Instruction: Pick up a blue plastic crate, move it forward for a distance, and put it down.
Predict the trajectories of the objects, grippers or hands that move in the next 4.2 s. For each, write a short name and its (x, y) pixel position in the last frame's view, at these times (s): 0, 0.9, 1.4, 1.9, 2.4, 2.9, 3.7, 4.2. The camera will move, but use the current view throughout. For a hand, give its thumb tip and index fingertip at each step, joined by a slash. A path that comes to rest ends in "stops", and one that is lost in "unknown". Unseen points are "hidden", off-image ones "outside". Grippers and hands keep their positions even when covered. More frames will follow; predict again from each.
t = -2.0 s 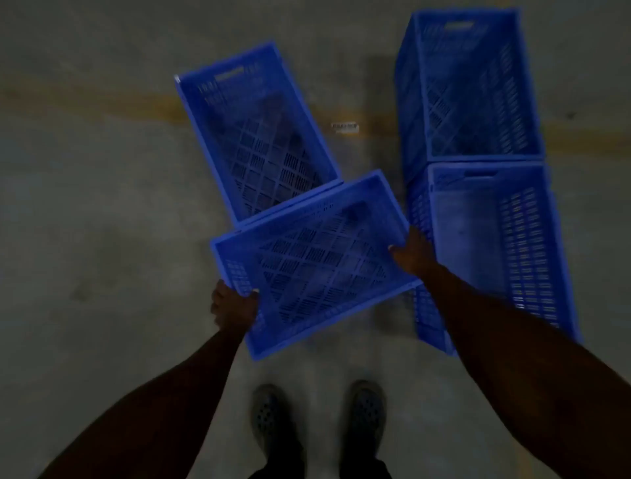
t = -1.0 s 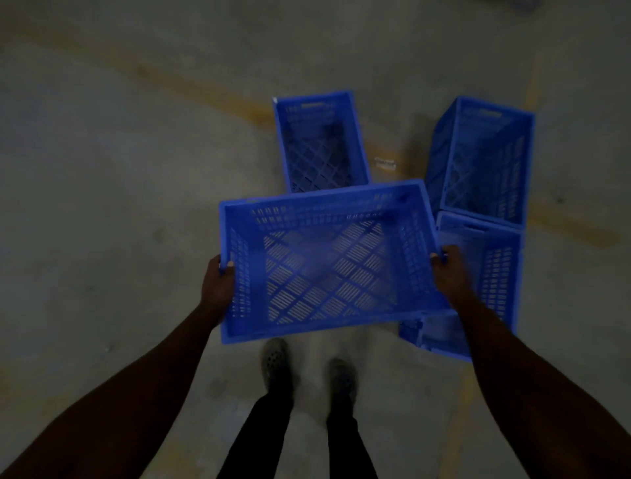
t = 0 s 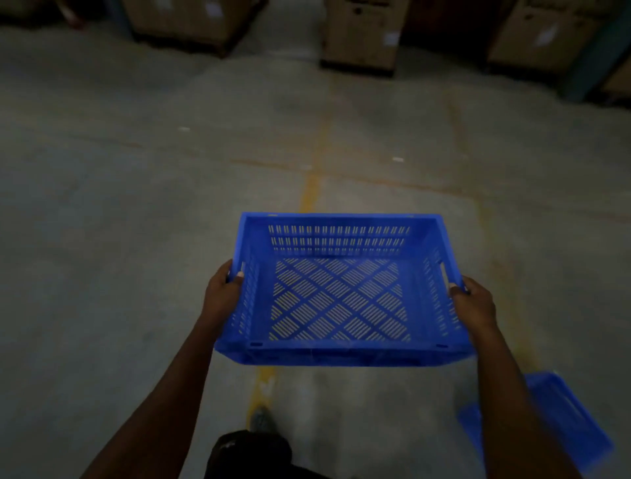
shallow blue lattice-bottom crate: (342, 291) outside outside outside outside outside outside outside
left hand: (241, 274)/(245, 264) outside outside outside outside outside outside outside
right hand: (451, 286)/(451, 281) (31, 194)/(40, 192) outside outside outside outside outside outside

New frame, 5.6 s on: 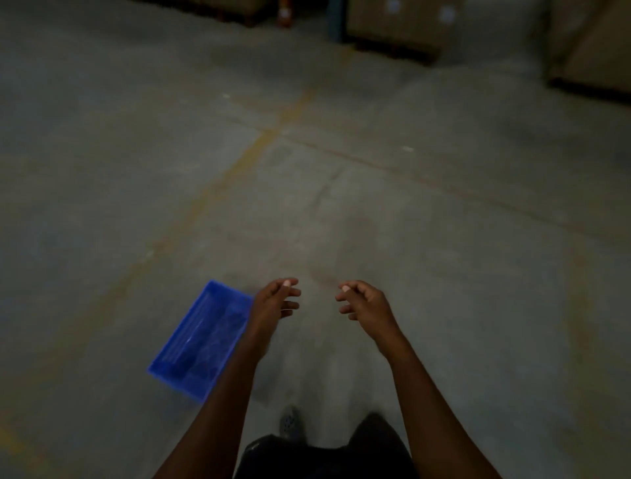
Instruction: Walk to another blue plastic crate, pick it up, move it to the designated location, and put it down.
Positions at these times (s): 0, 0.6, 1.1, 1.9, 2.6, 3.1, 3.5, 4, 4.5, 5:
left hand: (288, 286)/(299, 285) outside outside outside outside outside outside outside outside outside
right hand: (346, 291)/(340, 291) outside outside outside outside unknown

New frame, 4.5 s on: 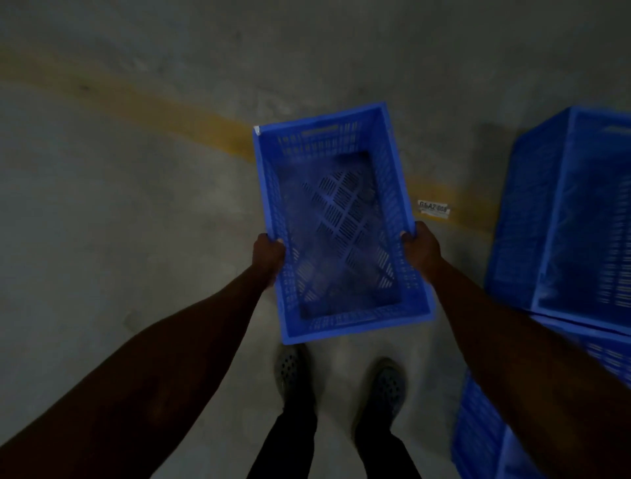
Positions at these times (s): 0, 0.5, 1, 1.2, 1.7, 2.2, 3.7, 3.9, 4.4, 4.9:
blue lattice-bottom crate with white corner mark: (340, 227) (270, 210) hidden hidden hidden hidden hidden hidden hidden outside
left hand: (282, 239)/(274, 243) outside/(5, 302) unknown
right hand: (403, 233)/(406, 235) (470, 207)/(466, 216) unknown

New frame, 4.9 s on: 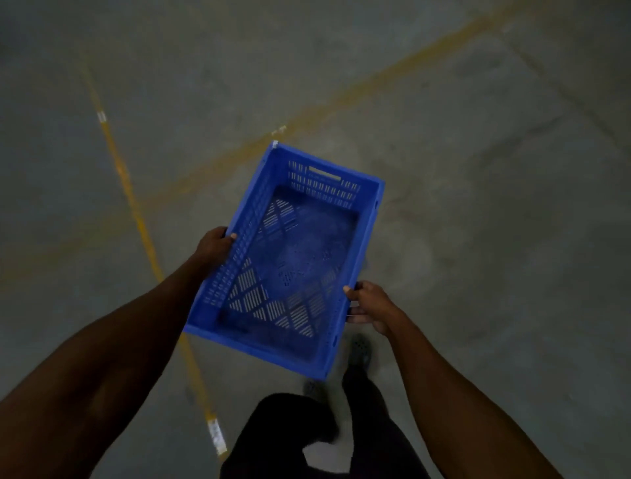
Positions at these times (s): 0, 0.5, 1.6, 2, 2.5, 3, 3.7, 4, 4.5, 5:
blue lattice-bottom crate with white corner mark: (290, 261) (270, 229) (284, 226) (286, 227) (291, 226) (293, 228) (293, 238) (293, 237) (292, 237) (288, 236)
left hand: (234, 234)/(235, 240) (235, 214)/(238, 217) (266, 205)/(271, 206) (268, 206)/(272, 204) (273, 205)/(280, 204) (271, 204)/(274, 207) (261, 211)/(266, 212) (256, 212)/(257, 212) (257, 215)/(256, 219) (261, 228)/(257, 216)
right hand: (343, 289)/(343, 291) (305, 270)/(307, 273) (293, 267)/(296, 269) (295, 268)/(296, 269) (300, 267)/(303, 268) (299, 264)/(301, 267) (297, 269)/(300, 272) (297, 267)/(300, 271) (299, 270)/(301, 272) (302, 270)/(313, 274)

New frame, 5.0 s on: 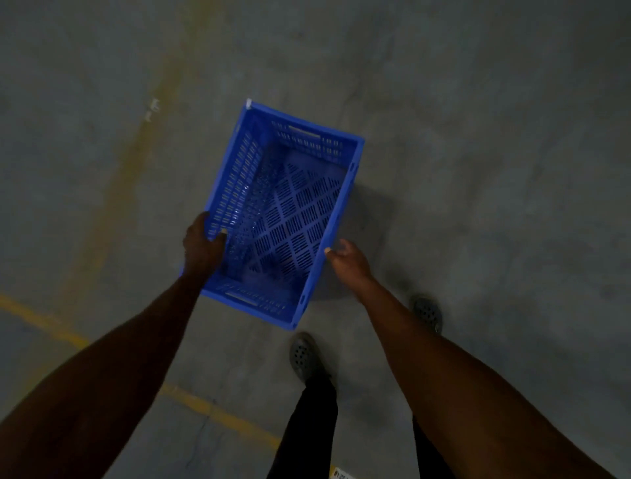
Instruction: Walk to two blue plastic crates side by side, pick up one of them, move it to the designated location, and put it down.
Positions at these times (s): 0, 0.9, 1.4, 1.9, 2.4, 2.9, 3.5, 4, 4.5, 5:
blue lattice-bottom crate with white corner mark: (278, 215) (250, 209) stops
left hand: (225, 237)/(207, 224) outside outside unknown
right hand: (327, 248)/(341, 243) outside unknown

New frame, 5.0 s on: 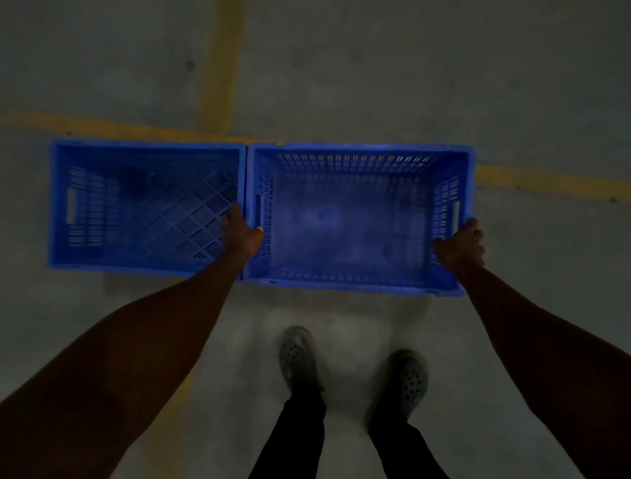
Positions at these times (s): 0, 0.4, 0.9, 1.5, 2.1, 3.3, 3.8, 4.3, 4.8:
blue solid-bottom crate: (357, 218) (355, 218) (370, 221) (445, 259) hidden hidden hidden hidden hidden
left hand: (260, 228)/(235, 205) (265, 226)/(245, 212) (278, 226)/(260, 224) (273, 201)/(259, 260) unknown
right hand: (436, 242)/(470, 225) (449, 245)/(470, 227) (465, 234)/(473, 239) outside unknown

